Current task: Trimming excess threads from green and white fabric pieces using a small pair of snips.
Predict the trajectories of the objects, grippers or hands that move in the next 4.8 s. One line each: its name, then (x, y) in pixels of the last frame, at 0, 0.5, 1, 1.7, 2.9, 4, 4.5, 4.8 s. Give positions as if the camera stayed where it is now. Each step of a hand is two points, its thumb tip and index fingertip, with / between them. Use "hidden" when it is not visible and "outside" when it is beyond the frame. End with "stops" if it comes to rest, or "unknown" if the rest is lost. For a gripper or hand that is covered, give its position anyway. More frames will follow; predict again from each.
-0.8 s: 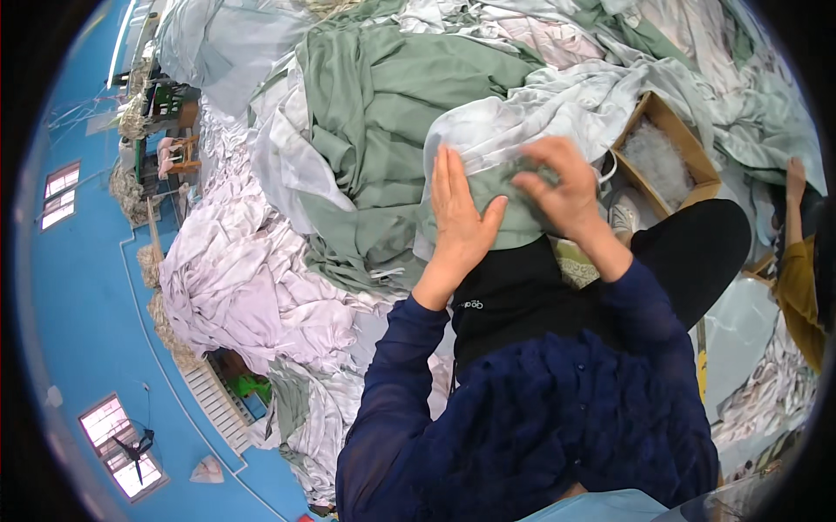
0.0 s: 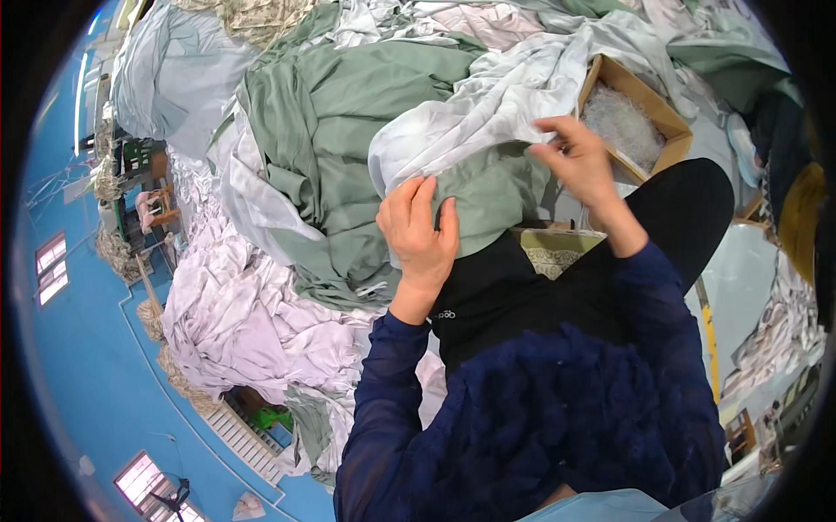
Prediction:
green and white fabric piece: (468, 150) (475, 152) (476, 160) (469, 158) (471, 180) (472, 211) (468, 207) (466, 209)
small black thread snips: (558, 146) (541, 185) (548, 174) (520, 194) (541, 230) (595, 250) (573, 215) (529, 251)
left hand: (448, 203)/(431, 178) (472, 203)/(459, 175) (489, 196)/(487, 199) (490, 194)/(493, 193) (512, 266)/(504, 267) (526, 270)/(535, 269) (524, 276)/(528, 276) (518, 271)/(520, 270)
right hand: (538, 149)/(537, 125) (521, 177)/(524, 173) (532, 176)/(537, 161) (510, 201)/(511, 186) (546, 224)/(541, 215) (575, 248)/(575, 254) (560, 216)/(547, 229) (522, 267)/(518, 249)

